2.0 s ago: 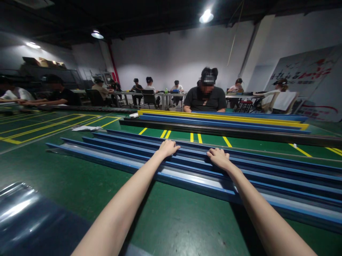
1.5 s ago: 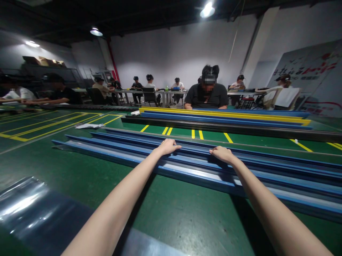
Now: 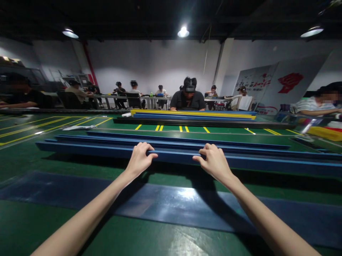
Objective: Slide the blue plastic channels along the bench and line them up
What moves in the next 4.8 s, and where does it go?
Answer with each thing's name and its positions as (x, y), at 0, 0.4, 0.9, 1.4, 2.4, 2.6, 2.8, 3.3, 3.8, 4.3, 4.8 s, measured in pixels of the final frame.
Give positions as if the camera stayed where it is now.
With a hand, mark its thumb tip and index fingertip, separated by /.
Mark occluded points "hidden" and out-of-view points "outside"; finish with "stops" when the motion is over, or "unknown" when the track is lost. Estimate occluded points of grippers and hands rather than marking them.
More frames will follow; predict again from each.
long blue plastic channel: (179, 156) (175, 164) (173, 166) (171, 167) (175, 168) (175, 168) (174, 167) (163, 167) (153, 166) stops
left hand: (155, 154)/(153, 154) (151, 161)/(149, 161) (151, 164)/(148, 164) (151, 165)/(148, 165) (213, 161)/(207, 161) (211, 160)/(206, 162) (209, 160)/(204, 162) (190, 158)/(186, 160) (175, 156)/(171, 158) (191, 157)/(189, 157) (195, 158)/(192, 160)
right hand: (194, 156)/(199, 159) (188, 165)/(193, 168) (186, 169)/(191, 171) (185, 170)/(191, 170) (226, 156)/(226, 161) (221, 158)/(224, 161) (221, 159)/(224, 162) (218, 166)/(220, 160) (217, 175)/(218, 159) (214, 172)/(217, 159) (207, 173)/(210, 159)

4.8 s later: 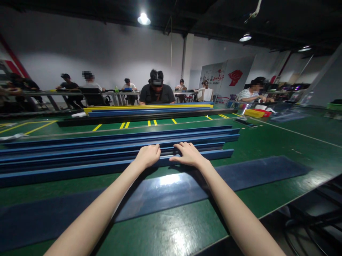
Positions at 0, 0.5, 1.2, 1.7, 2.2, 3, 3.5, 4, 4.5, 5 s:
long blue plastic channel: (112, 166) (104, 166) (101, 166) (99, 166) (90, 168) (89, 167) (86, 167) (85, 168) (90, 167) (90, 168)
left hand: (159, 148)/(158, 151) (141, 150)/(141, 152) (159, 147)/(158, 149) (157, 148)/(155, 152) (154, 148)/(153, 153) (154, 149)/(153, 153) (154, 149)/(153, 153) (156, 149)/(155, 152) (161, 163)/(161, 167) (156, 187)/(157, 179)
right hand: (169, 160)/(173, 146) (181, 158)/(182, 144) (172, 157)/(176, 147) (162, 160)/(169, 147) (175, 148)/(178, 147) (178, 148)/(181, 149) stops

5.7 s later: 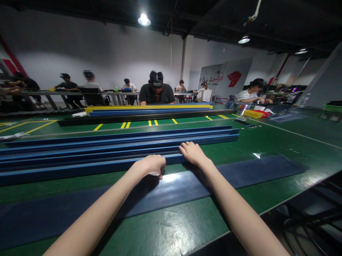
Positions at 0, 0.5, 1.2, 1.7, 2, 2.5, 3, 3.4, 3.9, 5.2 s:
clear plastic film strip: (150, 183) (154, 160) (150, 155) (147, 156) (141, 156) (132, 158) (128, 157) (128, 158) (125, 157) (122, 158)
left hand: (160, 178)/(161, 176) (159, 150)/(161, 152) (162, 142)/(160, 144) (162, 145)/(160, 147) (163, 150)/(162, 147) (166, 152)/(165, 147) (164, 150)/(164, 146) (164, 150)/(163, 147) stops
right hand: (181, 147)/(182, 149) (187, 135)/(186, 138) (171, 151)/(170, 146) (179, 148)/(178, 147) (181, 147)/(181, 147) (173, 151)/(172, 147) (182, 145)/(184, 149) (176, 149)/(176, 147) (182, 148)/(182, 147) (184, 146)/(183, 145)

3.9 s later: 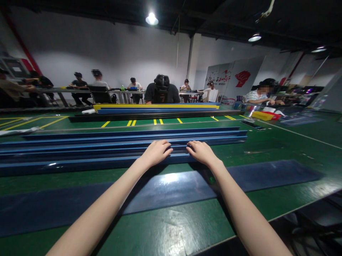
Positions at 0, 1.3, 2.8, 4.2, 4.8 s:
clear plastic film strip: (131, 154) (128, 155) (126, 156) (122, 155) (119, 155)
left hand: (172, 149)/(172, 147) (170, 151)/(170, 148) (166, 148)/(166, 150) (166, 150)/(171, 149) (161, 147)/(165, 147)
right hand: (187, 148)/(187, 147) (190, 146)/(189, 145) (193, 146)/(190, 146) (192, 150)/(182, 146) (195, 147)/(189, 146)

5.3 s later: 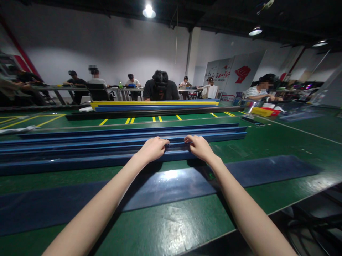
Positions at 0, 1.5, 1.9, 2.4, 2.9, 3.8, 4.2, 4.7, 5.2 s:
long blue plastic channel: (99, 160) (99, 160) (99, 160) (99, 160) (100, 161) (107, 159) stops
clear plastic film strip: (115, 154) (110, 155) (110, 154) (107, 155) (107, 155) (112, 153) stops
left hand: (162, 147)/(169, 145) (159, 145)/(164, 145) (165, 147)/(172, 145) (160, 144)/(164, 144) (164, 146)/(170, 145) (168, 147)/(169, 147) (181, 156)/(179, 149) (177, 154)/(181, 149) (175, 156)/(181, 150)
right hand: (192, 144)/(184, 142) (197, 141)/(192, 141) (192, 144)/(185, 143) (197, 141)/(192, 141) (196, 142)/(190, 141) (197, 142)/(196, 144) stops

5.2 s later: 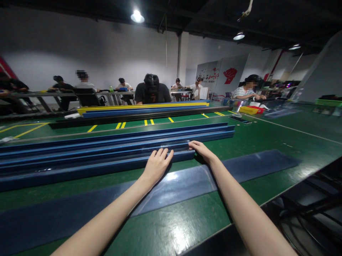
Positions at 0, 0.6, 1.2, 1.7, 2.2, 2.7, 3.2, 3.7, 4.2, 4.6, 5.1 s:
left hand: (166, 159)/(173, 152) (166, 158)/(170, 152) (166, 158)/(170, 153) (168, 157)/(168, 154) (168, 157)/(166, 157) (168, 158)/(166, 158) (170, 159)/(167, 161) stops
right hand: (188, 144)/(189, 146) (189, 143)/(188, 145) (193, 143)/(193, 146) (190, 146)/(192, 150) (189, 147)/(191, 151) (189, 149)/(191, 152) (190, 152)/(194, 155) (192, 155)/(195, 157) stops

